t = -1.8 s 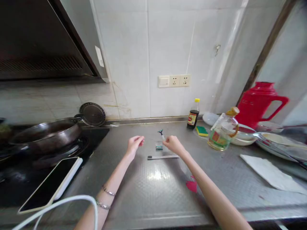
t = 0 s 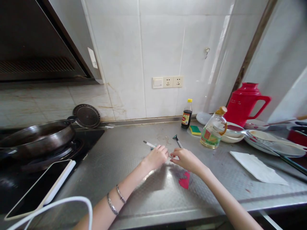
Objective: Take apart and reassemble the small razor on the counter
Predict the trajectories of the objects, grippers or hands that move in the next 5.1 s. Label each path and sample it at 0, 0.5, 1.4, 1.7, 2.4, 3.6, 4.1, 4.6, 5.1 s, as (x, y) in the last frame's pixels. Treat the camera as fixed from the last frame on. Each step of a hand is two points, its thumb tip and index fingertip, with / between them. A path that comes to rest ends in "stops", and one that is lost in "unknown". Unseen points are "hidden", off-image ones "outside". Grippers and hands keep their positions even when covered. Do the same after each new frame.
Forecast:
white toothbrush with dark bristles: (156, 149) (161, 144) (187, 144) (182, 146) stops
clear case with green razor cartridges: (152, 149) (152, 149) (154, 147) (154, 147) (169, 153) hidden hidden (191, 143) (191, 143)
left hand: (167, 157)/(167, 158) (169, 153)/(171, 151) (152, 151)/(152, 140) (152, 151)/(153, 141) (168, 160)/(168, 142) (150, 151)/(150, 143) (140, 147)/(140, 142) (135, 149)/(137, 145) (135, 149)/(138, 146)
right hand: (172, 160)/(172, 160) (173, 154)/(175, 160) (192, 152)/(195, 155) (192, 151)/(195, 155) (173, 160)/(167, 146) unknown

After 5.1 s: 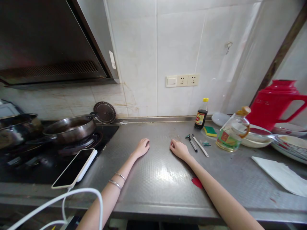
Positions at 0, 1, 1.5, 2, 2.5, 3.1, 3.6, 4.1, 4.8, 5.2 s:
black and silver razor handle: (193, 144) (193, 143) (187, 136) (167, 133) (149, 144) (148, 147) (149, 147) (156, 147) stops
white toothbrush with dark bristles: (201, 146) (201, 146) (201, 146) (201, 146) (200, 145) (200, 144) (200, 144) (200, 145) (192, 139) (172, 139)
green and black razor head: (188, 136) (188, 136) (183, 128) (162, 124) (149, 136) (149, 139) (150, 139) (157, 139) hidden hidden
left hand: (148, 144)/(151, 142) (149, 144)/(151, 141) (150, 140)/(151, 139) (168, 130)/(167, 137) (150, 141)/(148, 145) (150, 143)/(147, 147) (150, 144)/(147, 148) (157, 144)/(154, 148) (161, 136)/(159, 142) (175, 138)/(171, 145)
right hand: (172, 146)/(172, 146) (193, 144)/(195, 145) (187, 138)/(188, 141) (166, 136)/(169, 137) (182, 141)/(184, 146) (200, 148)/(203, 150) (200, 148)/(204, 151) (200, 147)/(204, 151) (193, 142)/(196, 146) (173, 146)/(176, 150)

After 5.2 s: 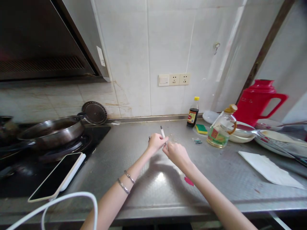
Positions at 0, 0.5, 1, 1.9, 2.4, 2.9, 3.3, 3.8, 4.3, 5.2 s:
white toothbrush with dark bristles: (165, 139) (161, 146) (159, 151) (157, 147) stops
clear case with green razor cartridges: (197, 141) (197, 141) (197, 141) (198, 140) (195, 140) (168, 143) (165, 144) stops
left hand: (168, 138)/(164, 144) (162, 143)/(158, 145) (159, 145)/(157, 145) (149, 140)/(147, 145) (145, 143)/(144, 148) (144, 144)/(144, 148) (142, 143)/(142, 148) (139, 140)/(139, 139) (139, 142)/(136, 138) (160, 160)/(165, 155)
right hand: (166, 146)/(169, 149) (161, 152)/(164, 154) (166, 152)/(170, 156) (200, 144)/(195, 135) (197, 143)/(192, 137) (170, 147)/(166, 140) (166, 148)/(162, 143) (174, 139)/(171, 136) (177, 140)/(175, 138) (168, 148)/(164, 139)

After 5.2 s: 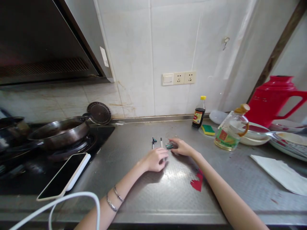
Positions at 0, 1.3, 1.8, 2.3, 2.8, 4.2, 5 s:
black and silver razor handle: (153, 146) (153, 148) (152, 147) (156, 138) (163, 140) (164, 149) (165, 151)
green and black razor head: (154, 139) (155, 139) (155, 140) (158, 128) (164, 130) (163, 138) (163, 139)
left hand: (164, 162)/(170, 158) (155, 151)/(150, 154) (153, 151)/(151, 154) (157, 144)/(155, 149) (162, 148)/(161, 151) (159, 131)/(169, 135) (159, 132)/(168, 135)
right hand: (172, 150)/(168, 140) (179, 141)/(175, 139) (178, 141)/(174, 139) (166, 138)/(162, 137) (165, 138)/(162, 139) (163, 140)/(162, 148) (162, 140)/(162, 149)

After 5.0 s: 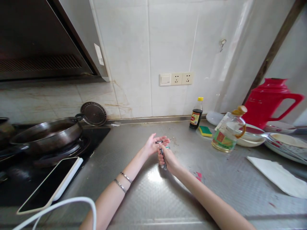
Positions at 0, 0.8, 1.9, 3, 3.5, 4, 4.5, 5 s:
black and silver razor handle: (163, 155) (163, 154) (161, 154) (166, 148) (162, 143) (156, 139) (152, 134) (152, 135)
white toothbrush with dark bristles: (162, 165) (162, 165) (162, 165) (162, 165) (162, 165) (162, 165) (159, 150) (160, 149)
green and black razor head: (160, 142) (159, 142) (153, 138) (150, 144) hidden hidden hidden hidden
left hand: (156, 134)/(165, 137) (158, 135)/(164, 139) (153, 139)/(153, 139) (147, 143)/(149, 139) (162, 154)/(164, 150) (160, 144)/(159, 147) (156, 139)/(154, 141) (156, 140)/(155, 142)
right hand: (159, 143)/(159, 152) (159, 143)/(160, 153) (159, 143)/(158, 153) (165, 142)/(161, 144) (163, 140)/(163, 138) (166, 142)/(164, 140) (160, 156)/(159, 152) (162, 152)/(160, 144)

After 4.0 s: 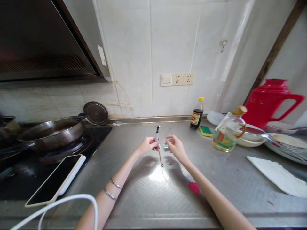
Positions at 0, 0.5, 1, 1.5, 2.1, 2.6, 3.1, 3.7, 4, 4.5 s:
white toothbrush with dark bristles: (161, 157) (160, 148) (162, 148) (171, 130) (165, 132) (166, 134) (167, 134) (171, 132) (168, 133) (170, 131)
left hand: (161, 143)/(160, 145) (157, 137)/(156, 140) (157, 138)/(156, 141) (158, 142)/(157, 144) (157, 144)/(157, 142) (158, 146)/(158, 143) (158, 145)/(158, 142) stops
right hand: (167, 141)/(165, 139) (161, 155)/(160, 151) (163, 151)/(161, 143) (172, 136)/(171, 132) (177, 137)/(169, 132) (178, 137)/(170, 133) (179, 137)/(171, 133) stops

